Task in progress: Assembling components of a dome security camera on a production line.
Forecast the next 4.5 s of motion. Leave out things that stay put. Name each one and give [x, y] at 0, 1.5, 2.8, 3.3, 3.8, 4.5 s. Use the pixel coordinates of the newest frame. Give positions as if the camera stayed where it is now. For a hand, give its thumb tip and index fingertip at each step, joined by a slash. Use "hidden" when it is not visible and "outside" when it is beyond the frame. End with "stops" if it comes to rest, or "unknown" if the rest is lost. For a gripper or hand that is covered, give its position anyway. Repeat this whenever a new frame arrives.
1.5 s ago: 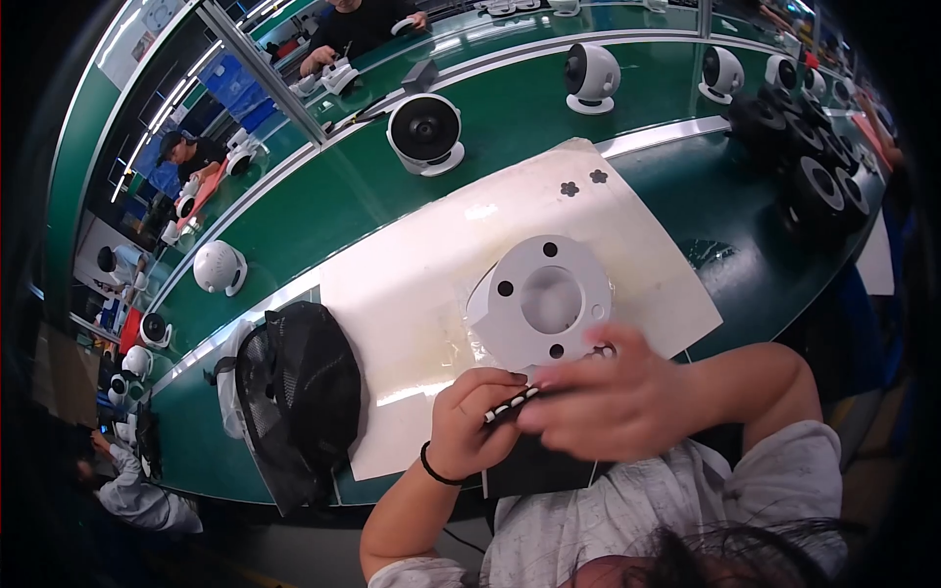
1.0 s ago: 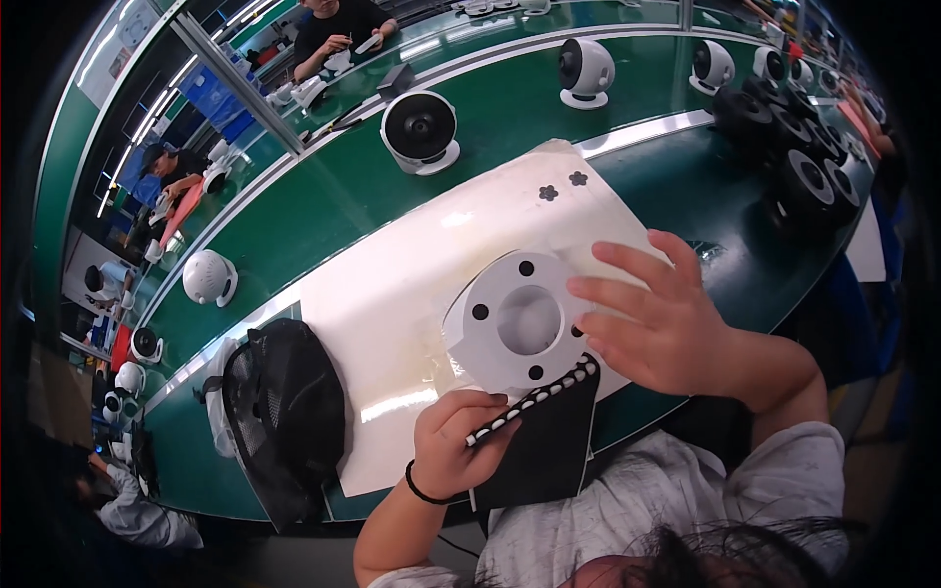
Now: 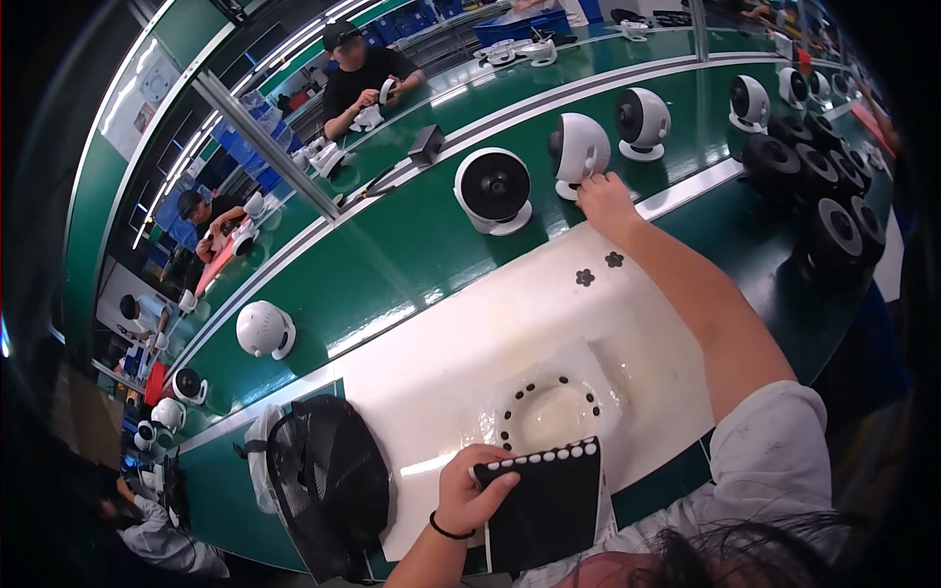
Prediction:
black sheet of adhesive foot pads: [544, 503] [558, 560] [541, 566] [537, 564] [539, 566] [551, 541]
white dome camera: [579, 153] [762, 149] stops
white dome camera: [641, 122] [541, 488] [537, 496] [537, 496] [537, 496] [533, 480]
left hand: [512, 474]/[502, 467] [529, 548]/[521, 547] [495, 549]/[481, 541] [498, 538]/[485, 540] [502, 538]/[489, 538] [522, 530]/[512, 525]
right hand: [579, 202]/[581, 197] [538, 440]/[520, 406] [574, 545]/[547, 516] [600, 540]/[556, 541] [590, 531]/[540, 556] [583, 416]/[515, 393]

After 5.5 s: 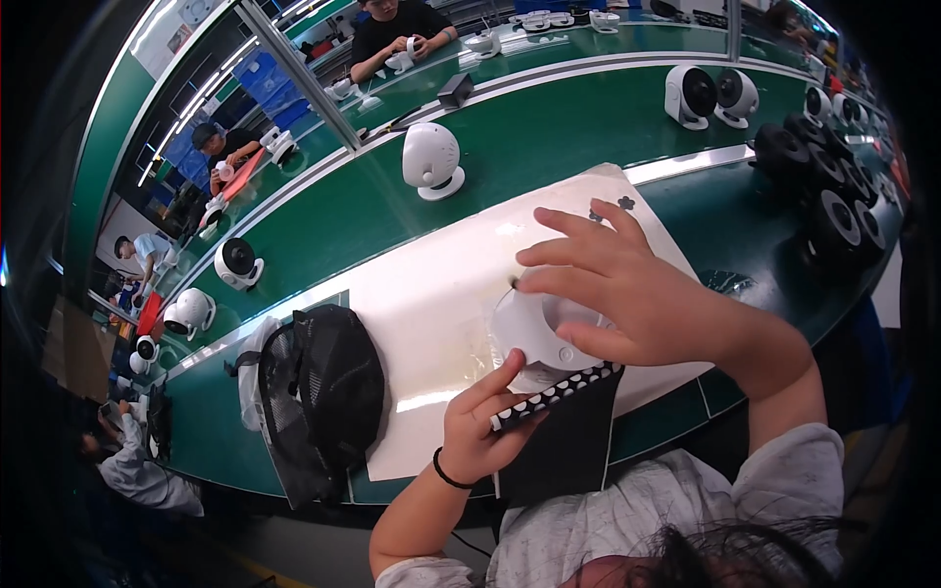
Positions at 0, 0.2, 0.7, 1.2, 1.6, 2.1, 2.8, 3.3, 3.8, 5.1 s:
black sheet of adhesive foot pads: [559, 434] [560, 435] [566, 438] [575, 430] [575, 419] [578, 412] [569, 378] [561, 373] [581, 403] [552, 449]
white dome camera: [547, 326] [558, 321] [579, 318] [589, 308] [589, 302] [585, 289] [642, 82] [736, 122] stops
white dome camera: [432, 159] [432, 159] [432, 159] [432, 159] [432, 159] [432, 159] [432, 159] [560, 90] [602, 151] [570, 312]
left hand: [536, 413]/[527, 396] [539, 410]/[529, 396] [542, 408]/[531, 399] [547, 407]/[534, 401] [547, 400]/[533, 390] [547, 396]/[538, 383] [547, 343]/[548, 311] [539, 342]/[545, 315] [558, 386]/[555, 375] [533, 414]/[513, 418]
right hand: [579, 318]/[546, 295] [593, 350]/[591, 344] [611, 404]/[595, 358] [635, 400]/[635, 399] [636, 330]/[632, 322] [624, 268]/[611, 266] [633, 141]/[637, 141] [554, 156]/[558, 132] [599, 156]/[592, 157] [582, 421]/[558, 417]

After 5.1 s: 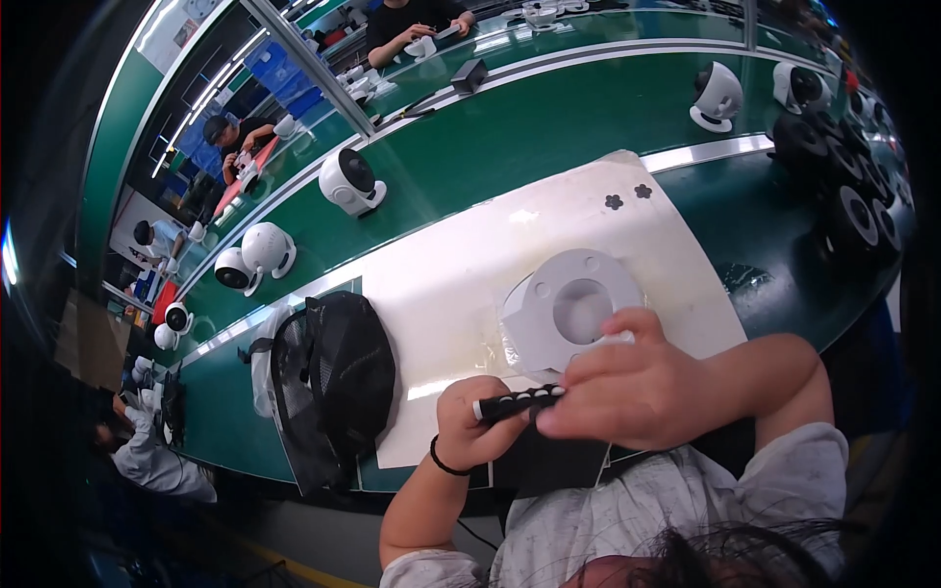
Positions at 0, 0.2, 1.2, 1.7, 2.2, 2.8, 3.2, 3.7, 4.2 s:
black sheet of adhesive foot pads: [548, 448] [544, 447] [573, 422] [572, 413] [560, 434] [554, 442] [555, 440] [555, 441] [572, 422]
white dome camera: [573, 309] [573, 309] [573, 309] [573, 309] [553, 319] [550, 319] [551, 316] [564, 317] [564, 317]
left hand: [533, 411]/[512, 414] [535, 404]/[515, 410] [545, 409]/[528, 406] [549, 405]/[533, 394] [543, 414]/[533, 404] [544, 413]/[533, 406] [546, 407]/[538, 399] [548, 402]/[542, 391] [557, 398]/[551, 384]
right hand: [580, 423]/[552, 419] [576, 429]/[549, 428] [602, 255]/[594, 152] [619, 299]/[602, 249] [565, 294]/[516, 249] [586, 372]/[584, 370] [578, 370]/[576, 368] [580, 398]/[570, 383] [627, 337]/[625, 331]

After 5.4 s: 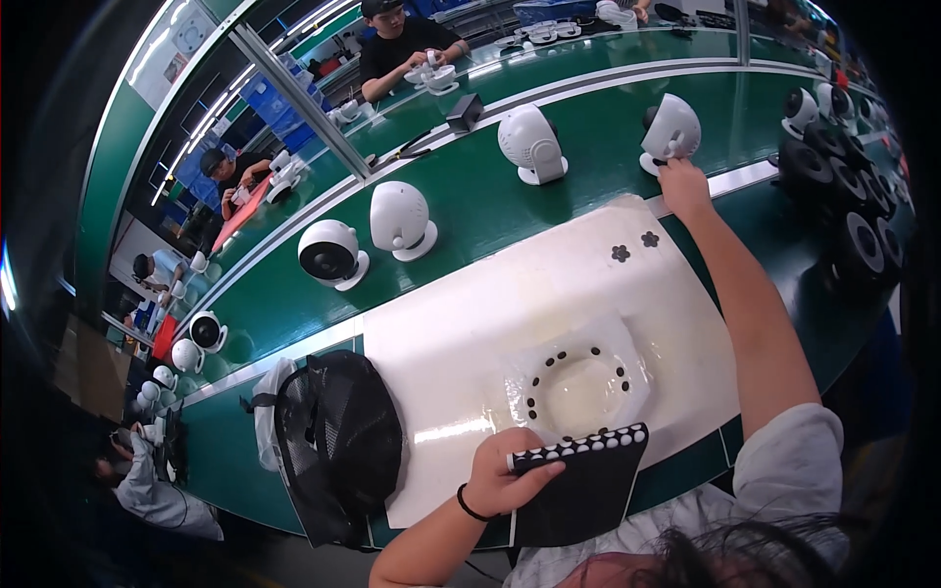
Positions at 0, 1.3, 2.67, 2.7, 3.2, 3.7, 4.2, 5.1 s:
black sheet of adhesive foot pads: [578, 485] [573, 514] [561, 538] [561, 537] [528, 566] [524, 557] [545, 538] [558, 527]
white dome camera: [670, 132] [755, 224] stops
white dome camera: [532, 143] [640, 295] [566, 417] [566, 416] [561, 408] stops
left hand: [554, 465]/[540, 467] [556, 489]/[544, 488] [543, 518]/[518, 527] [543, 516]/[517, 526] [528, 519]/[519, 514] [510, 523]/[488, 529] [497, 516]/[478, 504] [533, 515]/[519, 511]
right hand: [657, 178]/[658, 176] [610, 272]/[636, 243] [564, 420]/[542, 375] [565, 419]/[544, 375] [537, 548]/[525, 548] [560, 571]/[540, 561] [577, 516]/[586, 466] [594, 386]/[543, 320]

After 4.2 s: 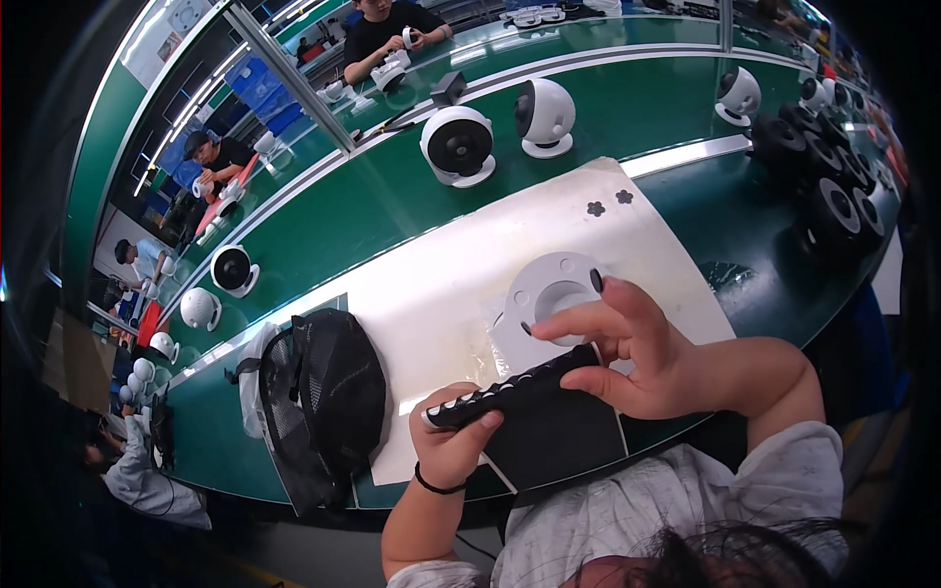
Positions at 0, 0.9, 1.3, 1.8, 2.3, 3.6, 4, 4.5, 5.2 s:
black sheet of adhesive foot pads: [550, 422] [560, 431] [555, 426] [538, 434] [549, 435] [600, 396] [574, 365] [577, 329] [580, 340]
white dome camera: [556, 306] [556, 306] [551, 316] [529, 338] [542, 321] [595, 288] [512, 151] [581, 102] [581, 102]
white dome camera: [544, 116] [544, 116] [544, 116] [544, 116] [544, 116] [544, 116] [544, 116] [544, 116] [687, 63]
left hand: [497, 415]/[478, 400] [533, 421]/[519, 411] [534, 419]/[519, 398] [519, 418]/[510, 398] [527, 414]/[516, 400] [565, 389]/[555, 374] [548, 344]/[540, 332] [547, 310]/[529, 288] [547, 318]/[535, 307]
right hand: [580, 398]/[584, 279] [583, 263]/[533, 182] [568, 289]/[511, 249] [534, 323]/[488, 295] [577, 375]/[571, 359] [629, 273]/[619, 264] [533, 151]/[531, 152] [597, 132]/[595, 130] [688, 121]/[689, 116]

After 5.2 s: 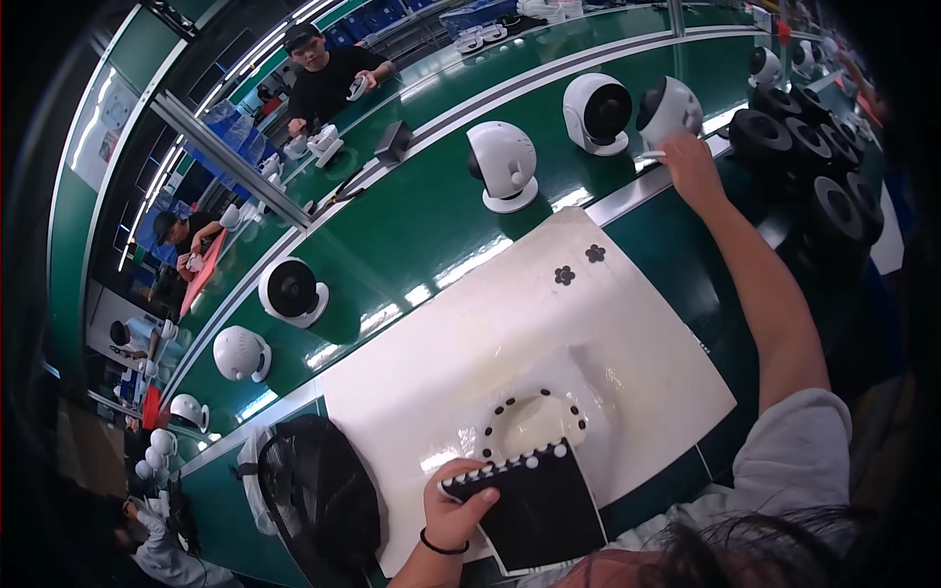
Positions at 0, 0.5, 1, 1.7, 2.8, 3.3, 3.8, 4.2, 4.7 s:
black sheet of adhesive foot pads: [535, 507] [531, 585] outside outside outside outside outside outside outside
white dome camera: [669, 118] [512, 522] [488, 568] [488, 568] [364, 579] [338, 571] outside [292, 583] outside
left hand: [497, 491]/[485, 473] [501, 575]/[484, 581] outside outside outside outside outside outside outside
right hand: [664, 158]/[664, 151] [534, 475]/[524, 461] outside outside [352, 581]/[276, 566] [319, 571]/[246, 561] outside/[233, 579] outside/[223, 574] outside

